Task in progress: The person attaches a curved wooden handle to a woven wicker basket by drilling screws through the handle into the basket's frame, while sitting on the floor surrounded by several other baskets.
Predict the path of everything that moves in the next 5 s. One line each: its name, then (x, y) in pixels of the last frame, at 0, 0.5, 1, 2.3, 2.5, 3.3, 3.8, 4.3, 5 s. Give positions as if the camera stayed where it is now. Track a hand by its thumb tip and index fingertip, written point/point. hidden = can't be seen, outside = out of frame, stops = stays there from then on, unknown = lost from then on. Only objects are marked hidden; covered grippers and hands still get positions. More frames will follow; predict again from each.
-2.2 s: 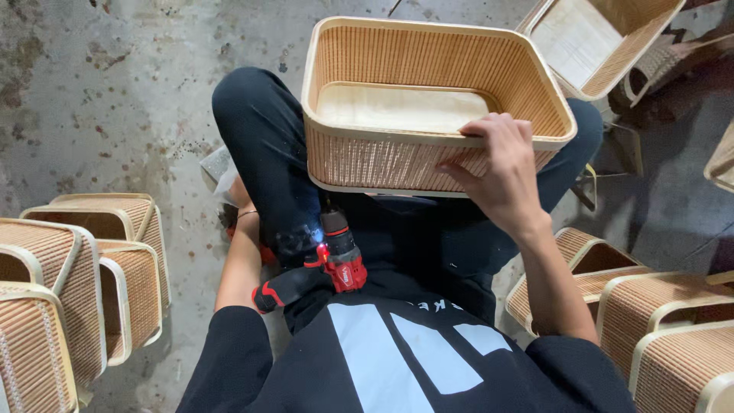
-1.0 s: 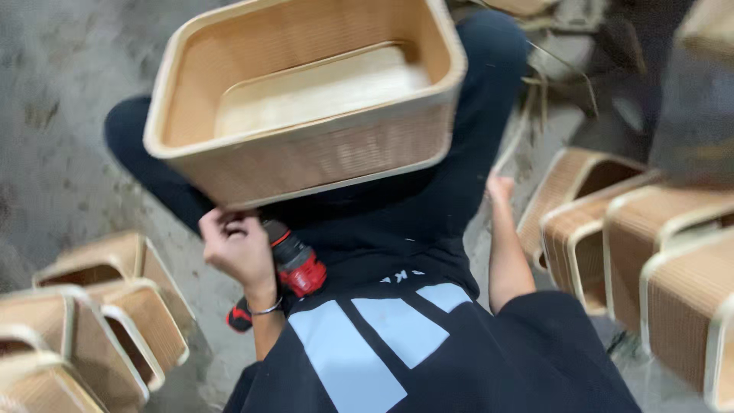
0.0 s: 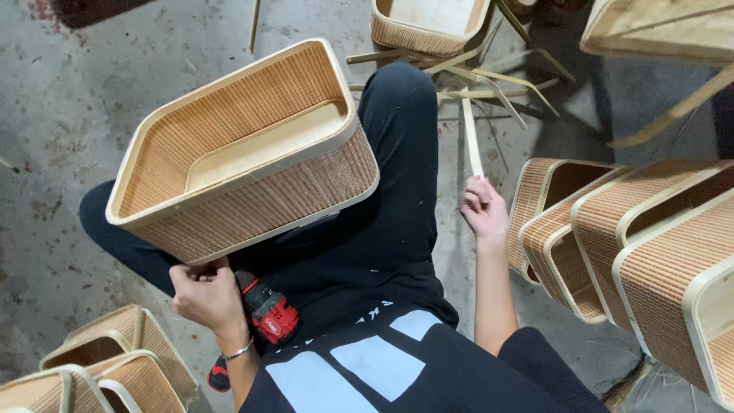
rectangular woven basket: (247, 155) (247, 155) (219, 160) (227, 139) stops
red and black cordless drill: (268, 312) (268, 312) (268, 312) (278, 318) (294, 303) (280, 301) (282, 299) (289, 293) (289, 292)
curved wooden handle: (468, 109) (441, 190) (103, 100) (113, 120) (127, 119) (122, 133) (122, 139) (126, 139) (119, 143)
small metal screw: hidden hidden hidden (200, 230) (207, 214) (177, 220) (180, 218) hidden hidden
left hand: (216, 250)/(204, 270) (211, 251)/(194, 260) (209, 266)/(197, 274) (286, 332)/(217, 311) (290, 330)/(255, 307) (281, 326)/(189, 286) (280, 321)/(190, 282) (280, 314)/(229, 289) (281, 309)/(242, 290)
right hand: (487, 175)/(486, 178) (389, 269)/(388, 246) (166, 182)/(143, 168) (168, 180)/(141, 164) (180, 182)/(157, 169) (174, 199)/(149, 183) (170, 199)/(145, 186) (171, 196)/(151, 185) (166, 203)/(147, 190)

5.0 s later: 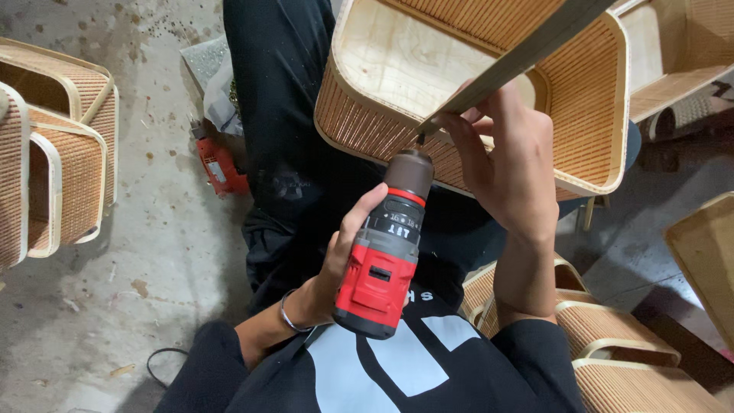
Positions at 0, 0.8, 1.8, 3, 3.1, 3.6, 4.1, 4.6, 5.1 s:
rectangular woven basket: (470, 92) (470, 89) (480, 96) (480, 65) stops
red and black cordless drill: (384, 252) (390, 250) (341, 202) stops
curved wooden handle: (533, 48) (538, 48) outside stops
curved wooden handle: hidden hidden hidden hidden hidden hidden hidden (588, 249) (724, 186)
left hand: (411, 274)/(402, 235) (415, 273)/(402, 224) (246, 162)/(251, 147) (255, 146)/(251, 134) (253, 152)/(249, 139) (247, 111)/(239, 101) (309, 95)/(302, 81) (331, 102)/(316, 88) (337, 92)/(322, 84)
right hand: (444, 113)/(461, 94) (445, 115)/(462, 87) (475, 95)/(506, 74) (497, 179)/(488, 182) (497, 177)/(488, 181) (485, 189)/(480, 189) (486, 180)/(486, 178) (555, 301)/(544, 293) (578, 220)/(595, 203)

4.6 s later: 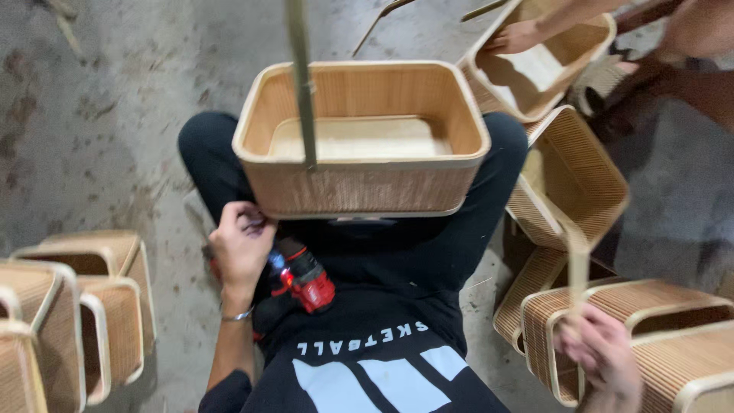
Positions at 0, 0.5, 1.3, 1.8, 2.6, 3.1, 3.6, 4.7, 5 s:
rectangular woven basket: (361, 140) (361, 140) (350, 137) (355, 136) (352, 136) (342, 138) stops
red and black cordless drill: (304, 279) (304, 279) (297, 271) (294, 274) (392, 291) (405, 274) (404, 275) (399, 272) (399, 271)
curved wooden handle: (577, 252) (601, 183) (428, 93) (429, 94) (430, 92) (419, 91) (417, 93) (421, 96) (424, 94)
small metal screw: hidden hidden hidden (252, 217) (397, 181) (391, 172) (392, 171) (394, 174) hidden
left hand: (273, 214)/(256, 209) (274, 205)/(261, 203) (271, 307)/(287, 248) (287, 306)/(278, 256) (411, 317)/(376, 240) (425, 299)/(387, 228) (424, 294)/(384, 227) stops
right hand: (565, 318)/(552, 312) (504, 247)/(509, 228) (406, 142)/(407, 127) (408, 144)/(410, 124) (403, 159)/(405, 138) (394, 163)/(397, 146) (394, 164)/(389, 141) (397, 165)/(392, 146) (398, 167)/(395, 147)

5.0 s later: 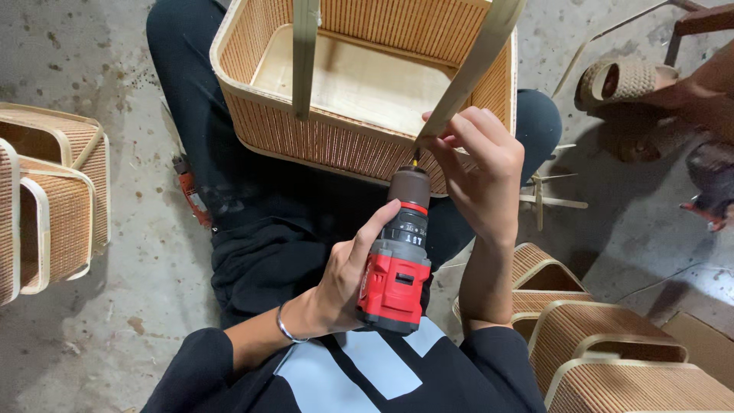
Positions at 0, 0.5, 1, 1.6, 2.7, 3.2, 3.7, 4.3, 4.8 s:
rectangular woven basket: (365, 89) (367, 90) (367, 92) (381, 101) (468, 184) (523, 193) (538, 224) (389, 75) (379, 112)
red and black cordless drill: (398, 262) (402, 262) (397, 262) (304, 241) (289, 231) stops
curved wooden handle: (304, 52) (304, 52) (304, 52) (304, 52) (304, 52) (304, 52) outside (644, 9) (567, 33)
curved wooden handle: (482, 55) (490, 55) (487, 58) (522, 27) outside outside outside stops
left hand: (411, 284)/(390, 202) (415, 289)/(394, 204) (413, 285)/(397, 212) (294, 262)/(293, 209) unknown
right hand: (422, 139)/(426, 114) (430, 141)/(431, 117) (428, 140)/(433, 121) (496, 113)/(543, 81) (629, 144)/(656, 79) outside outside (509, 160)/(525, 131) (472, 145)/(480, 112)

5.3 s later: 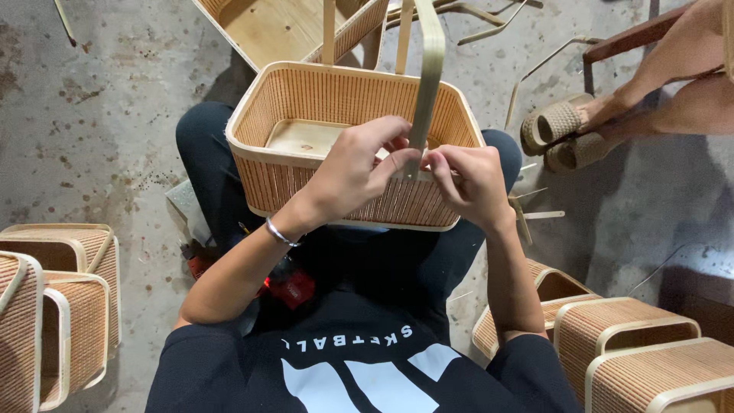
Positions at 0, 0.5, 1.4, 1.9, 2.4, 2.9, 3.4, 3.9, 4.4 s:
rectangular woven basket: (350, 147) (350, 145) (351, 144) (352, 141) (346, 142) (361, 136) (381, 141) (353, 143) (366, 145)
curved wooden handle: (431, 57) (435, 74) (444, 85) (446, 92) (450, 103) (446, 152) (469, 173) (437, 172) (457, 163)
left hand: (413, 154)/(414, 137) (416, 158)/(415, 144) (420, 154)/(417, 142) (411, 168)/(416, 129) (206, 266)/(208, 256) (220, 198)/(221, 195) (221, 197)/(223, 197) (212, 205)/(213, 202) (205, 207)/(195, 198)
right hand: (432, 153)/(427, 162) (423, 180)/(431, 164) (410, 183)/(434, 169) (413, 180)/(435, 168) (419, 179)/(432, 168) (452, 173)/(457, 166) (477, 194)/(476, 187) (440, 189)/(445, 176) (447, 199)/(455, 188)

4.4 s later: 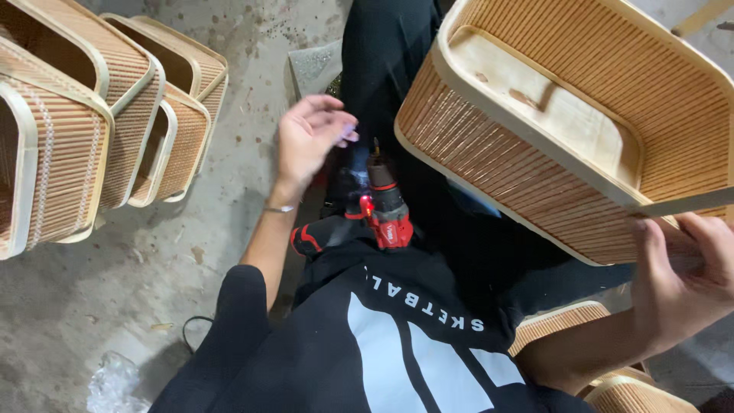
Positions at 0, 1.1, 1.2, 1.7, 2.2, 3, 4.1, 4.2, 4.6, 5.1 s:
rectangular woven basket: (568, 126) (595, 143) (597, 145) (595, 143) (606, 145) (598, 146) (608, 141) stops
red and black cordless drill: (387, 211) (387, 211) (387, 211) (395, 214) (379, 250) (517, 301) (528, 309) stops
curved wooden handle: (694, 202) outside outside outside outside (711, 153) stops
small metal screw: hidden hidden hidden (393, 138) (421, 134) (656, 215) (651, 215) hidden hidden hidden
left hand: (342, 118)/(335, 104) (389, 134)/(378, 120) (390, 137)/(381, 122) (377, 238)/(423, 197) (426, 276)/(433, 229) (567, 354)/(602, 275) (575, 364)/(612, 275) (578, 366)/(616, 278) (578, 365)/(614, 277) (576, 368)/(610, 276)
right hand: (643, 236)/(670, 230) (639, 232)/(671, 228) (639, 228)/(669, 223) (637, 222)/(665, 217) (643, 213)/(683, 215) (633, 206)/(674, 213) (633, 207)/(671, 216) stops

